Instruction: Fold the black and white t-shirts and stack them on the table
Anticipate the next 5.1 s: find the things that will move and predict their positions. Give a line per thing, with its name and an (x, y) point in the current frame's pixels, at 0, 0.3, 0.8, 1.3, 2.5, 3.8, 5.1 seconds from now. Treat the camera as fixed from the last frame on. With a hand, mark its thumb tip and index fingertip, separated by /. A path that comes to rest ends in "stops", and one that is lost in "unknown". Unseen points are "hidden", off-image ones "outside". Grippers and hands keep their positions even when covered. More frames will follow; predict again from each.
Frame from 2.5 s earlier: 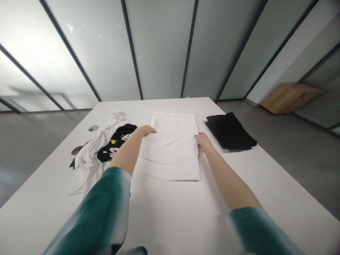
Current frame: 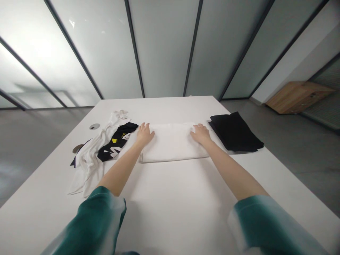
left hand: (153, 132)/(149, 125) (167, 150)/(159, 138) (164, 153)/(157, 140) (163, 153)/(163, 146) (162, 138)/(156, 130) (154, 152)/(152, 140) (158, 140)/(153, 134)
right hand: (191, 132)/(192, 127) (181, 147)/(184, 138) (185, 150)/(187, 141) (183, 160)/(177, 155) (190, 146)/(189, 137) (194, 150)/(194, 141) (185, 140)/(186, 134)

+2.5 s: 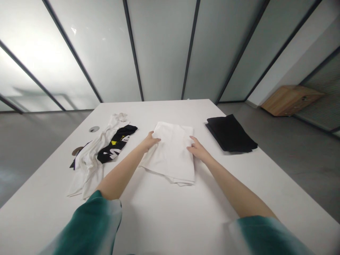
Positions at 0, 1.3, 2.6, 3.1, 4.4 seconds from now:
white t-shirt: (172, 151) (170, 141) (169, 142) (170, 143) (184, 149)
left hand: (160, 140)/(154, 133) (153, 154)/(150, 142) (157, 143)/(152, 136) (143, 139)/(144, 137) (145, 141)/(146, 139)
right hand: (188, 148)/(186, 139) (192, 151)/(192, 144) (183, 142)/(184, 136) (193, 141)/(191, 140) (193, 144)/(192, 140)

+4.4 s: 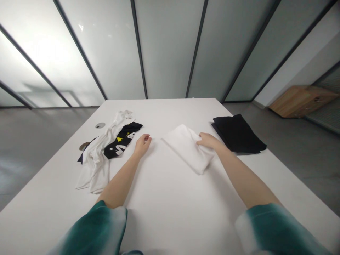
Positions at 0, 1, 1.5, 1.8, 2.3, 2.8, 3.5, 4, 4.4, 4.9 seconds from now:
white t-shirt: (189, 147) (209, 148) (230, 126) (238, 129) (241, 131) (244, 128) (246, 131) stops
left hand: (150, 138)/(150, 136) (150, 139)/(150, 137) (150, 139)/(150, 137) (150, 139)/(149, 137) (150, 139)/(150, 137) (150, 139)/(150, 138) (151, 140)/(150, 138) (151, 140)/(151, 138) (151, 140)/(151, 138) (155, 144)/(153, 138)
right hand: (198, 143)/(197, 139) (215, 140)/(215, 138) (241, 119)/(242, 114) (250, 128)/(253, 124) (227, 129)/(231, 124) (244, 124)/(246, 119) (228, 127)/(229, 126) (222, 130)/(233, 126) (206, 135)/(209, 127) (193, 144)/(193, 139)

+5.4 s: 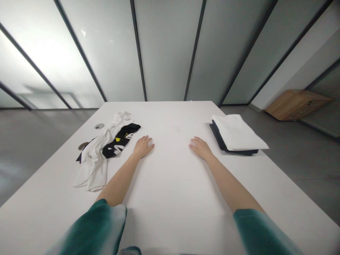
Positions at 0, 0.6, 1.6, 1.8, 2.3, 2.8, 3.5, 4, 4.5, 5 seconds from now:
white t-shirt: (98, 149) (98, 149) (141, 125) (152, 142) (159, 149) (156, 148) (161, 152) (168, 135) (165, 145) (169, 146)
left hand: (153, 145)/(151, 139) (141, 137)/(141, 133) (145, 106)/(144, 105) (174, 136)/(174, 133) (181, 153)/(182, 153) (177, 140)/(177, 143) (154, 140)/(155, 137) (145, 109)/(144, 107) (144, 129)/(147, 125) (155, 142)/(156, 138)
right hand: (190, 145)/(190, 140) (191, 145)/(191, 141) (190, 145)/(189, 141) (191, 142)/(189, 142) (180, 142)/(180, 143) (170, 156)/(169, 156) (181, 145)/(177, 143) (207, 125)/(211, 123) (202, 126)/(202, 126) (193, 141)/(191, 137)

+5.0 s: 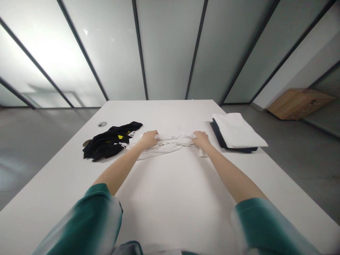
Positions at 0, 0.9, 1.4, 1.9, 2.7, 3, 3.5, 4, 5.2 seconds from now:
white t-shirt: (170, 144) (177, 130) (178, 122) (173, 112) (166, 130) (171, 137) (173, 138) (173, 147) (175, 149)
left hand: (157, 140)/(157, 136) (153, 115)/(149, 112) (141, 109)/(142, 110) (144, 90)/(141, 87) (150, 145)/(151, 143) (148, 145)/(149, 145) (160, 155)/(161, 147) (153, 148)/(151, 141) (165, 147)/(158, 138)
right hand: (193, 139)/(192, 135) (208, 112)/(209, 113) (237, 102)/(233, 102) (214, 83)/(215, 79) (173, 149)/(171, 149) (202, 150)/(197, 150) (193, 155)/(194, 147) (195, 150)/(192, 146) (187, 152)/(188, 143)

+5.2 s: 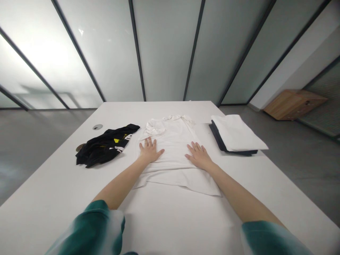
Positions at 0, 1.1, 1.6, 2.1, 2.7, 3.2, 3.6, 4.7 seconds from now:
white t-shirt: (174, 152) (175, 155) (173, 153) (167, 151) (173, 155) (173, 160) (172, 160) (174, 157)
left hand: (164, 150)/(155, 141) (155, 144)/(153, 141) (160, 136)/(157, 127) (121, 118)/(123, 118) (162, 137)/(156, 130) (155, 129)/(152, 128) (153, 126)/(152, 127) (161, 144)/(155, 136)
right hand: (185, 155)/(187, 146) (191, 127)/(194, 122) (183, 148)/(185, 140) (183, 148)/(184, 140) (184, 156)/(189, 146) (191, 130)/(190, 129) (183, 125)/(185, 126) (189, 146)/(192, 138)

